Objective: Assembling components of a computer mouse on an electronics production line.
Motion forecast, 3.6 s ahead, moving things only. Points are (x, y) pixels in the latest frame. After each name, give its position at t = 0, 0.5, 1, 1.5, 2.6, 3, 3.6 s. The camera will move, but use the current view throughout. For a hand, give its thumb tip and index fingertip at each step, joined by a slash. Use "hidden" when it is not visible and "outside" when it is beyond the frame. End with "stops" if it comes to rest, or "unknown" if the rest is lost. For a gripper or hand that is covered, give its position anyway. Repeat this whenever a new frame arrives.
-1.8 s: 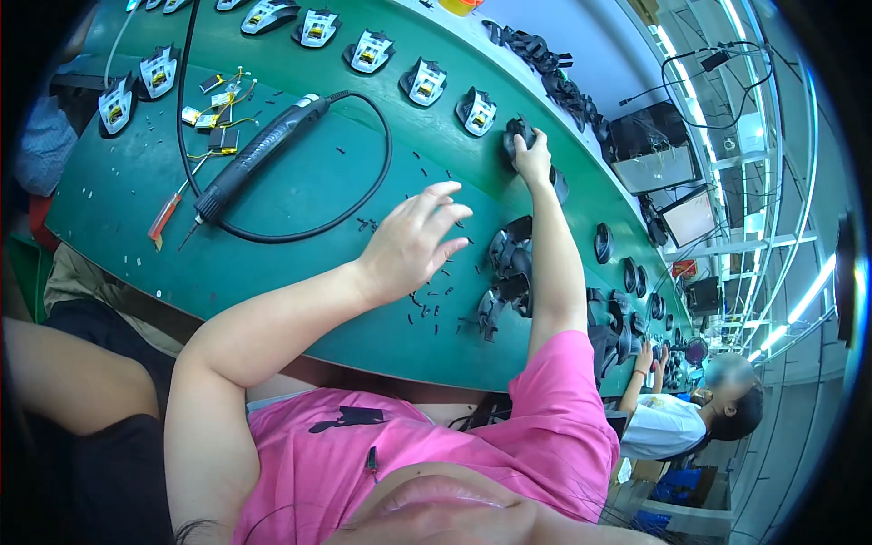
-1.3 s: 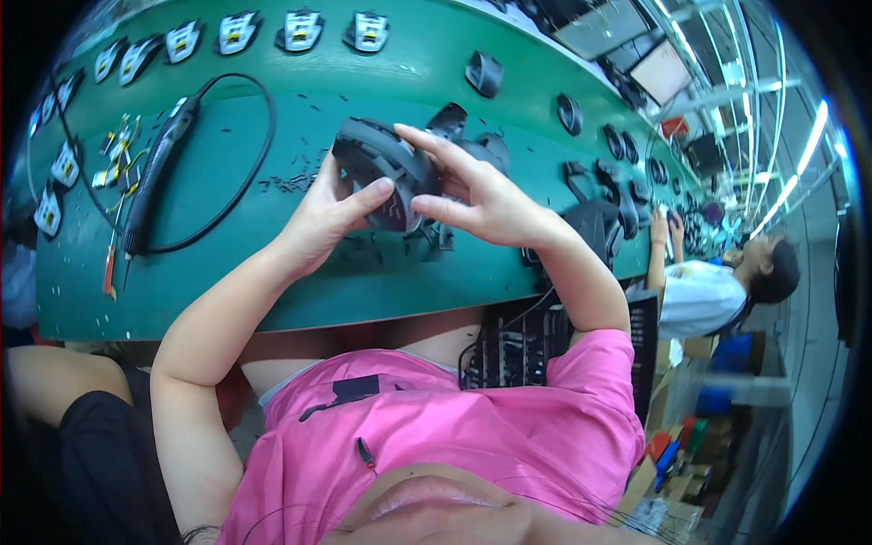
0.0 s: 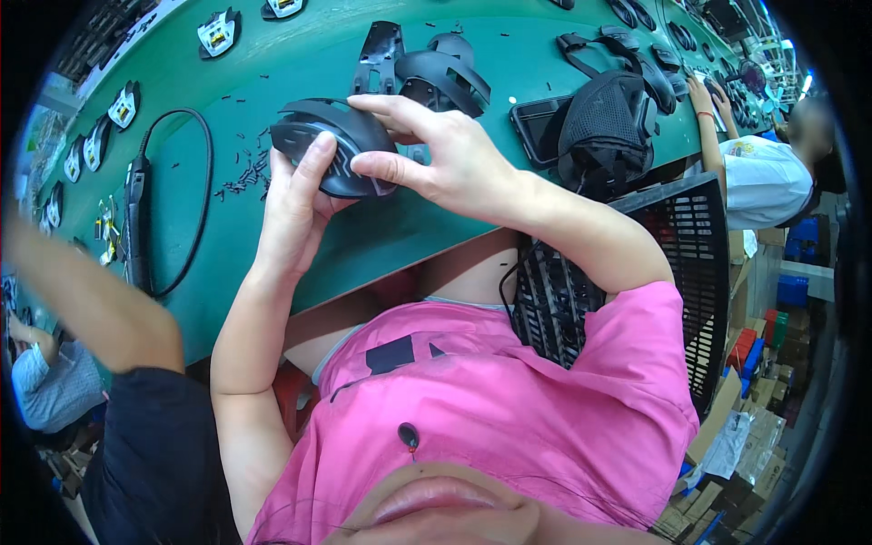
black computer mouse: (334, 146) (313, 162) (278, 185) (276, 179) (338, 137) (348, 122) (361, 140)
left hand: (322, 132)/(317, 120) (281, 134)/(330, 123) (237, 133)/(301, 118) (252, 146)/(286, 131) (347, 161)/(322, 112) (340, 151)/(314, 101) (352, 168)/(336, 111)
right hand: (356, 171)/(358, 107) (351, 180)/(326, 128) (337, 197)/(309, 173) (342, 216)/(301, 215) (367, 135)/(368, 103) (390, 129)/(366, 88) (378, 163)/(349, 119)

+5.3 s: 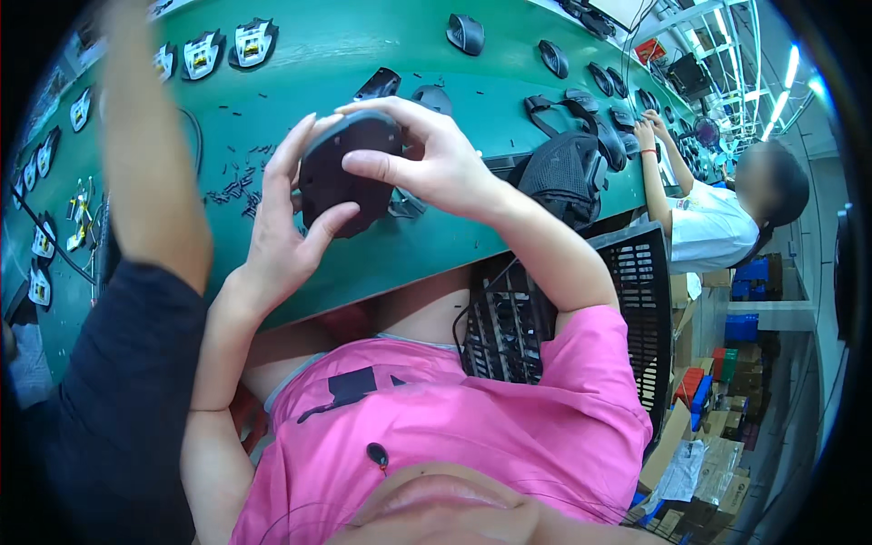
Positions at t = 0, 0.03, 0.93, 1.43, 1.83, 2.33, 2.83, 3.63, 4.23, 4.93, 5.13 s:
black computer mouse: (349, 173) (347, 173) (376, 24) stops
black mouse top cover: (377, 86) (377, 86) (377, 86) (309, 123) (297, 136) (306, 170) (330, 145) (325, 136) (351, 1) (297, 46) (267, 116)
mouse body with silver interior: (253, 44) (253, 44) (253, 44) (253, 44) (253, 44) (253, 44) (253, 44) (253, 44) (253, 44) (311, 58) (289, 134)
left hand: (352, 205)/(306, 120) (349, 204)/(305, 120) (318, 178)/(310, 126) (304, 169)/(302, 121) (305, 182)/(288, 116) (326, 191)/(321, 150) (311, 205)/(306, 132) (295, 179)/(292, 130) (294, 163)/(269, 108) (287, 155)/(249, 109) (287, 150)/(275, 114)
right hand: (350, 163)/(339, 117) (350, 165)/(336, 117) (352, 115)/(361, 78) (315, 125)/(323, 89) (302, 125)/(295, 83) (348, 179)/(337, 157) (350, 188)/(323, 129) (342, 179)/(319, 113) (335, 9)/(371, 3) (309, 56)/(329, 18) (305, 143)/(302, 78)

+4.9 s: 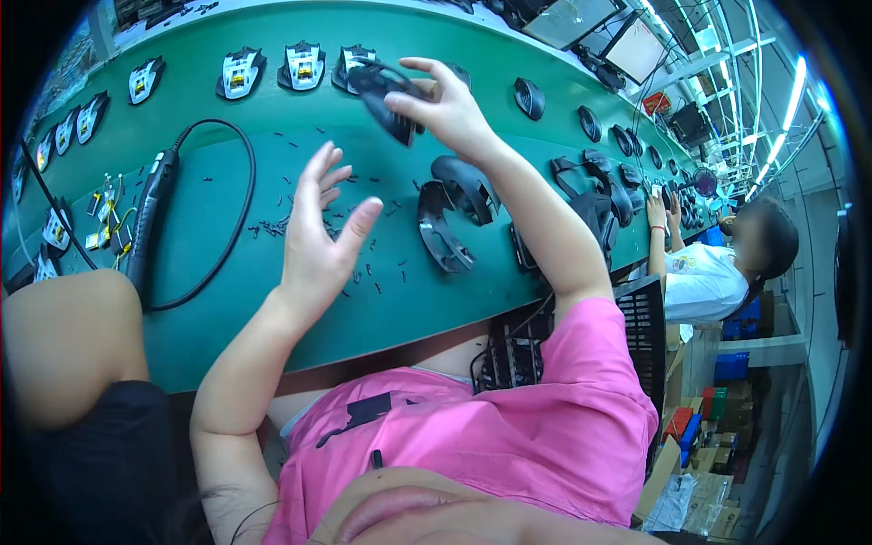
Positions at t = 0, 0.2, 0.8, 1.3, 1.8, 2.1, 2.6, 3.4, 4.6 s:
black mouse top cover: (384, 95) (379, 170) (389, 190) (382, 176) (373, 183) (361, 208) (360, 221) (390, 192) (464, 80)
mouse body with silver interior: (387, 106) (385, 187) (398, 207) (390, 191) (380, 196) (364, 220) (360, 231) (393, 202) (464, 82)
left hand: (372, 203)/(330, 147) (379, 201)/(351, 156) (357, 188)/(383, 183) (310, 170)/(372, 174) (300, 175)/(369, 171) (285, 152)/(377, 160) (321, 167)/(363, 173) (378, 227)/(364, 170) (381, 217)/(361, 167)
right hand: (384, 103)/(400, 66) (398, 198)/(392, 132) (409, 217)/(397, 167) (398, 243)/(410, 176) (411, 237)/(410, 184) (398, 282)/(380, 264) (396, 296)/(366, 290) (428, 204)/(423, 168) (434, 134)/(453, 118)

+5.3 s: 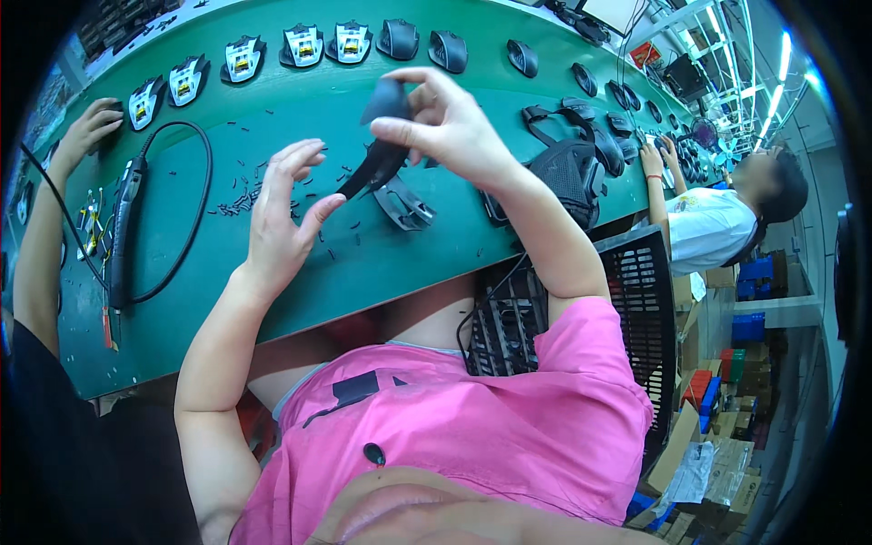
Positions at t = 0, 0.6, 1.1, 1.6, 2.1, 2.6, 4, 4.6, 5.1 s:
black mouse top cover: (381, 140) (337, 197) (339, 177) (375, 48) (370, 30) (306, 73) (271, 185) (296, 174) (324, 168)
mouse body with silver interior: (349, 44) (349, 44) (349, 44) (349, 44) (358, 39) (253, 80) (246, 192) (278, 180) (315, 174)
left hand: (334, 188)/(321, 145) (324, 188)/(323, 161) (316, 199)/(320, 154) (285, 164)/(268, 127) (299, 175)/(294, 139) (281, 158)/(270, 127) (252, 140)/(307, 141) (273, 153)/(322, 160) (328, 187)/(315, 152)
right hand: (375, 128)/(386, 81) (358, 203)/(331, 154) (356, 205)/(342, 149) (353, 54)/(382, 29) (353, 41)/(392, 23) (322, 92)/(332, 43) (340, 243)/(302, 238) (347, 182)/(312, 145) (348, 176)/(335, 130)

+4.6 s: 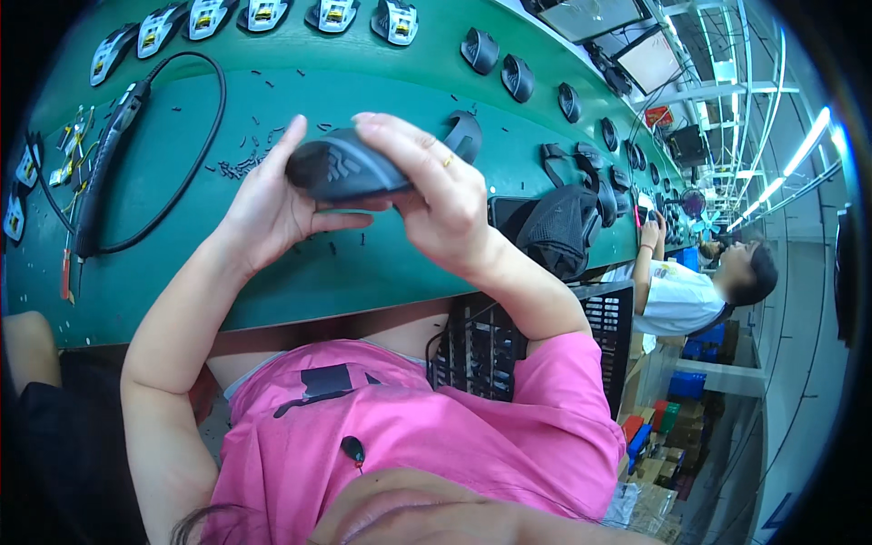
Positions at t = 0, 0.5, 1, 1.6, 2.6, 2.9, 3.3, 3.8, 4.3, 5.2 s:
black mouse top cover: (347, 161) (386, 166) (455, 40) (456, 49) stops
black mouse top cover: (463, 135) (463, 135) (463, 135) (456, 156) (377, 176) (354, 149) (267, 85) (215, 64) (231, 91) (391, 57)
mouse body with silver interior: (347, 170) (384, 175) (454, 44) (456, 50) stops
left hand: (306, 120)/(353, 143) (358, 178)/(349, 133) (348, 163)/(327, 104) (358, 183)/(349, 124) (337, 191)/(368, 142) (332, 169)/(375, 140) (319, 145)/(333, 123) (295, 125)/(294, 93) (304, 125)/(302, 112) (291, 121)/(266, 72)
right hand: (383, 180)/(367, 131) (389, 175)/(389, 121) (450, 50)/(467, 21) (482, 157)/(456, 126) (387, 215)/(386, 143) (380, 183)/(381, 121) (345, 116)/(325, 62) (336, 107)/(323, 52) (341, 134)/(332, 67) (398, 94)/(428, 48)

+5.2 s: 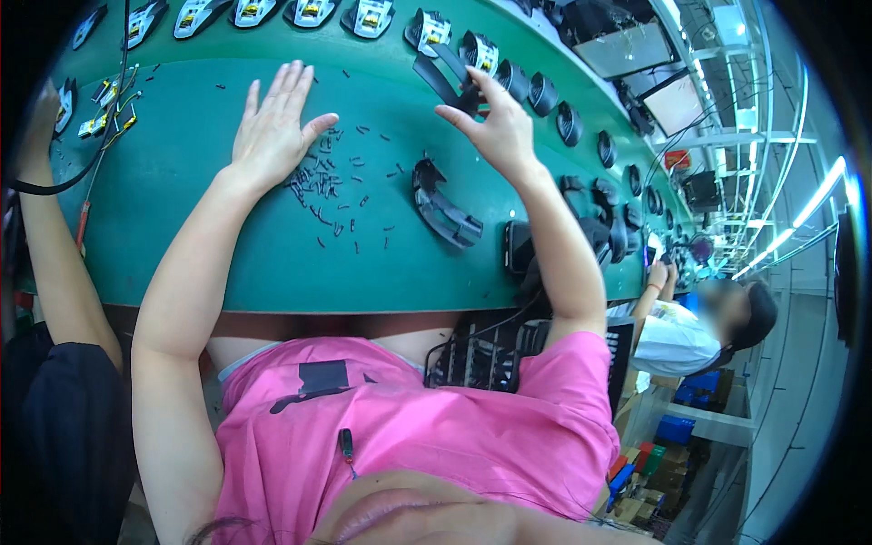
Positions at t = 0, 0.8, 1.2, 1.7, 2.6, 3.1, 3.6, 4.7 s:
black mouse top cover: (451, 78) (536, 161) hidden hidden hidden hidden hidden (501, 68)
mouse body with silver interior: (478, 54) hidden hidden hidden hidden hidden hidden (499, 76)
pile of small black plastic scraps: (316, 178) (386, 226) hidden hidden (508, 350) hidden hidden hidden
left hand: (331, 120)/(314, 68) (371, 200)/(387, 162) (399, 262)/(403, 217) (435, 299)/(440, 264) (446, 331)/(456, 299) (437, 351)/(470, 303) (400, 280)/(419, 247) (329, 159)/(350, 131)
right hand: (438, 110)/(471, 69) (522, 162)/(554, 133) (513, 155)/(547, 126) (509, 156)/(543, 127) (507, 159)/(540, 129) (509, 159)/(541, 130) (511, 149)/(541, 123) (495, 67)/(520, 42)

